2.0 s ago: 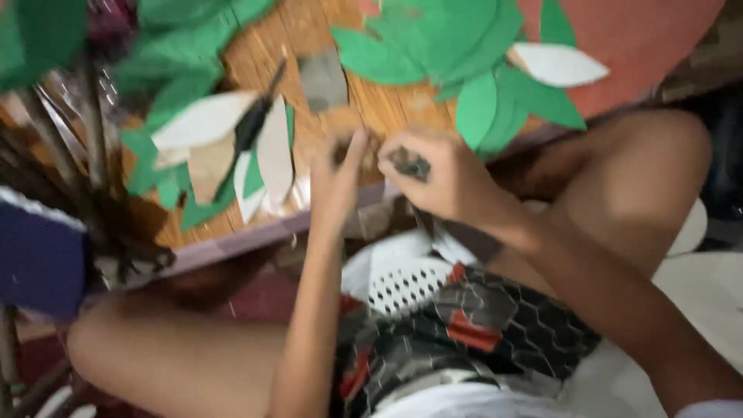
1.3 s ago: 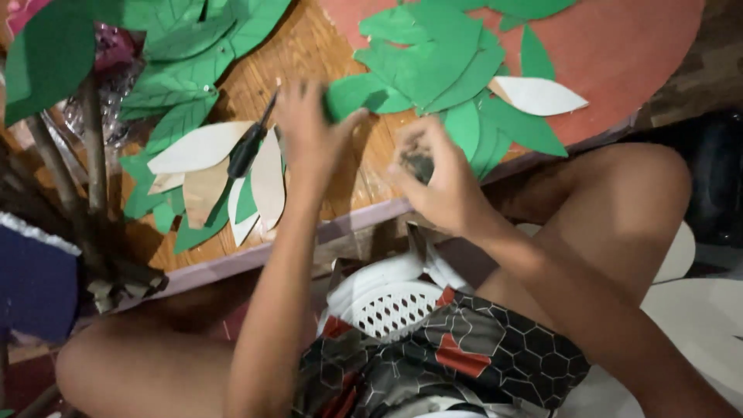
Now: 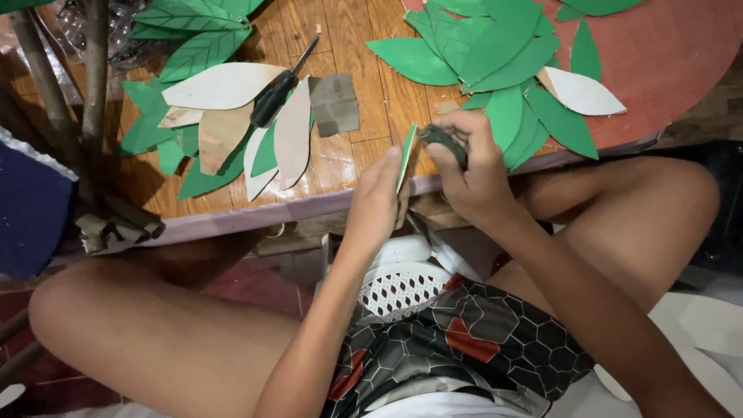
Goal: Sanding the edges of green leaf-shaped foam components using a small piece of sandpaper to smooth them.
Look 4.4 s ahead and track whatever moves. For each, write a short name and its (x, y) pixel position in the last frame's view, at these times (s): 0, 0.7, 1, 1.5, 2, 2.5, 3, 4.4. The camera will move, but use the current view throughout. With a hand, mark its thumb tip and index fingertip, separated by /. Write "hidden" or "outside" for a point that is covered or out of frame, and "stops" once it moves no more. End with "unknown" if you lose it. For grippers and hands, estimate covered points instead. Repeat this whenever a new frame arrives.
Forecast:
green foam leaf: (406, 158) (404, 161) (408, 161) (405, 161) (418, 174) (421, 167) (413, 170) (403, 148)
dark folded sandpaper piece: (445, 144) (415, 134) (421, 130) (435, 138) (450, 147) (451, 135) (438, 148) (417, 151)
left hand: (392, 148)/(409, 187) (395, 146)/(409, 178) (394, 153)/(407, 181) (392, 157)/(407, 182) (407, 164)/(420, 177) (406, 157)/(414, 179) (413, 159)/(416, 157) (405, 145)/(403, 137)
right hand: (433, 142)/(437, 121) (419, 145)/(421, 139) (423, 136)/(419, 140) (420, 170)/(442, 188) (436, 143)/(437, 140) (442, 136)/(453, 110) (443, 131)/(441, 129) (418, 155)/(405, 147)

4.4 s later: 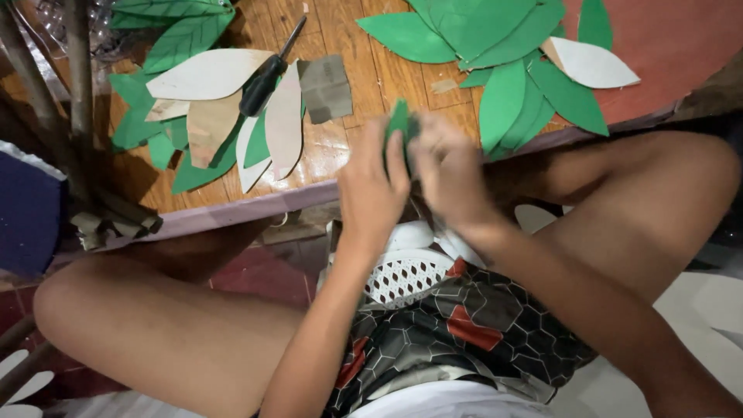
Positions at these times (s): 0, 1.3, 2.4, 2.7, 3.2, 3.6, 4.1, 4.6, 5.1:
green foam leaf: (398, 135) (383, 120) (394, 143) (382, 135) (378, 133) (382, 149) (389, 151) (379, 164) (368, 149)
dark folded sandpaper piece: (414, 137) hidden (415, 147) (414, 147) (405, 157) (409, 156) (414, 154) (412, 166) (392, 173)
left hand: (400, 131)/(398, 122) (392, 115)/(386, 119) (407, 143)/(390, 149) (391, 126)/(375, 120) (389, 117)/(375, 139) (389, 138)/(381, 155) (397, 144)/(382, 165) (386, 149)/(377, 169) (377, 133)/(372, 145)
right hand: (415, 141)/(402, 132) (393, 183)/(380, 150) (422, 144)/(407, 115) (421, 148)/(408, 116) (414, 169)/(399, 141) (419, 162)/(404, 137) (421, 171)/(405, 138) (423, 185)/(407, 144) (406, 199)/(390, 165)

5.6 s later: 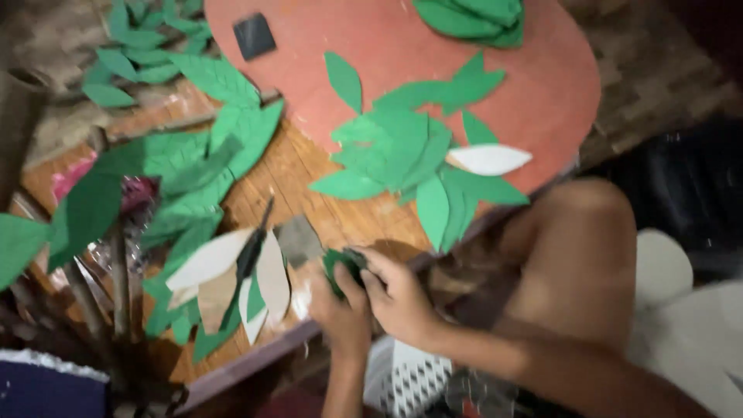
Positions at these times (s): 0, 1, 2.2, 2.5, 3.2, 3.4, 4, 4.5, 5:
green foam leaf: (338, 271) (345, 246) (360, 255) (346, 246) (364, 287) (363, 286) (349, 269) (340, 266) (354, 252)
dark folded sandpaper piece: (356, 261) (370, 252) (375, 248) (397, 209) (403, 196) (395, 207) (390, 207) (379, 239) (390, 237)
left hand: (341, 268)/(339, 269) (348, 237)/(353, 266) (363, 246)/(362, 279) (351, 243)/(348, 275) (342, 266)/(374, 262) (340, 264)/(369, 258) (361, 266)/(365, 281) (337, 257)/(360, 288) (348, 252)/(367, 279)
right hand: (366, 279)/(346, 251) (382, 271)/(363, 247) (380, 264)/(356, 248) (422, 230)/(409, 229) (410, 201)/(397, 179) (401, 211)/(387, 189) (396, 211)/(381, 188) (384, 242)/(369, 223) (387, 240)/(380, 228)

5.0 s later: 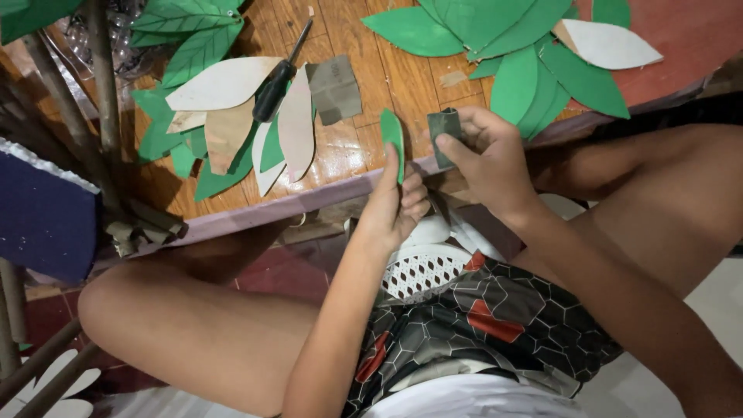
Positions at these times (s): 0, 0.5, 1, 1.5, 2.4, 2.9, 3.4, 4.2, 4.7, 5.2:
green foam leaf: (392, 144) (398, 159) (397, 144) (400, 151) (400, 146) (429, 151) (406, 168) (372, 157) (366, 151) (367, 147)
dark folded sandpaper piece: (445, 137) (414, 143) (412, 163) (428, 163) (430, 153) (485, 96) (435, 142) (418, 163) (405, 172) (404, 175)
left hand: (386, 142)/(397, 180) (381, 147)/(392, 185) (378, 144)/(385, 181) (381, 152)/(397, 189) (380, 147)/(403, 183) (403, 156)/(423, 200) (398, 152)/(422, 174) (350, 129)/(379, 168) (333, 125)/(370, 157) (338, 124)/(371, 151)
right hand: (439, 139)/(435, 123) (406, 140)/(401, 133) (395, 159)/(404, 155) (407, 153)/(416, 156) (410, 145)/(418, 145) (470, 92)/(475, 103) (408, 149)/(422, 165) (384, 165)/(392, 165) (404, 157)/(395, 173) (392, 171)/(397, 165)

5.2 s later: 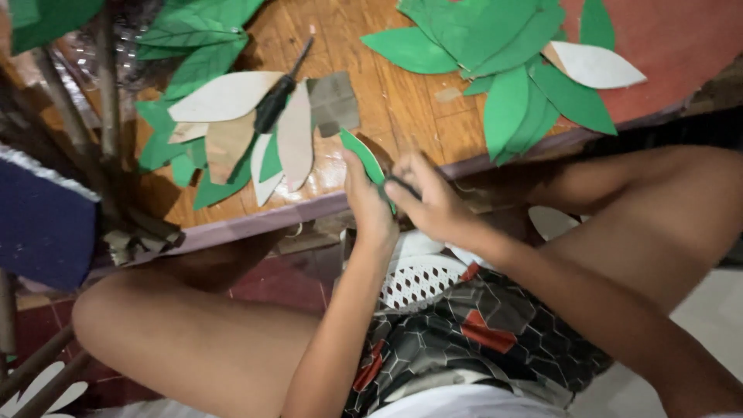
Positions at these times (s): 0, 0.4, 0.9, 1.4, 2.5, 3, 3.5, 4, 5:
green foam leaf: (366, 163) (369, 180) (361, 165) (378, 170) (412, 171) (420, 172) (414, 167) (418, 169) (416, 174)
dark folded sandpaper piece: (401, 189) (397, 187) (397, 204) (395, 181) (448, 146) (448, 160) (439, 181) (450, 158) (450, 161)
left hand: (338, 141)/(370, 166) (338, 147)/(372, 171) (320, 135)/(366, 169) (352, 143)/(388, 163) (403, 159)/(420, 155) (408, 157)/(428, 180) (406, 166)/(418, 159) (412, 165)/(412, 161) (405, 164)/(423, 179)
right hand: (389, 185)/(394, 179) (378, 188)/(384, 180) (380, 203)/(387, 196) (372, 200)/(380, 195) (445, 136)/(441, 138) (431, 151)/(444, 138) (423, 174)/(434, 153) (438, 137)/(448, 124) (435, 172)/(452, 137)

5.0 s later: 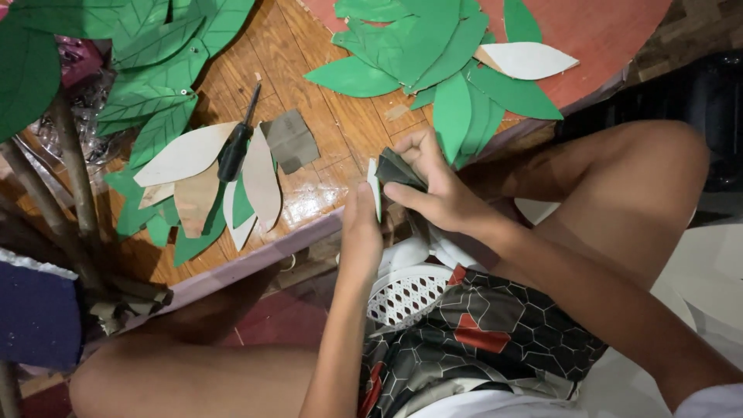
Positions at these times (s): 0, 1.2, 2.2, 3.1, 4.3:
green foam leaf: (374, 189) (348, 209) (331, 217) (360, 205) (352, 221)
dark folded sandpaper piece: (398, 173) (392, 181) (367, 196) (386, 186) (379, 196)
left hand: (360, 182)/(382, 192) (376, 191)/(356, 204) (343, 193)/(333, 210) (337, 185)/(379, 199) (326, 178)/(370, 200)
right hand: (385, 187)/(396, 150) (381, 201)/(367, 177) (381, 187)/(373, 171) (395, 167)/(379, 163) (386, 203)/(367, 198)

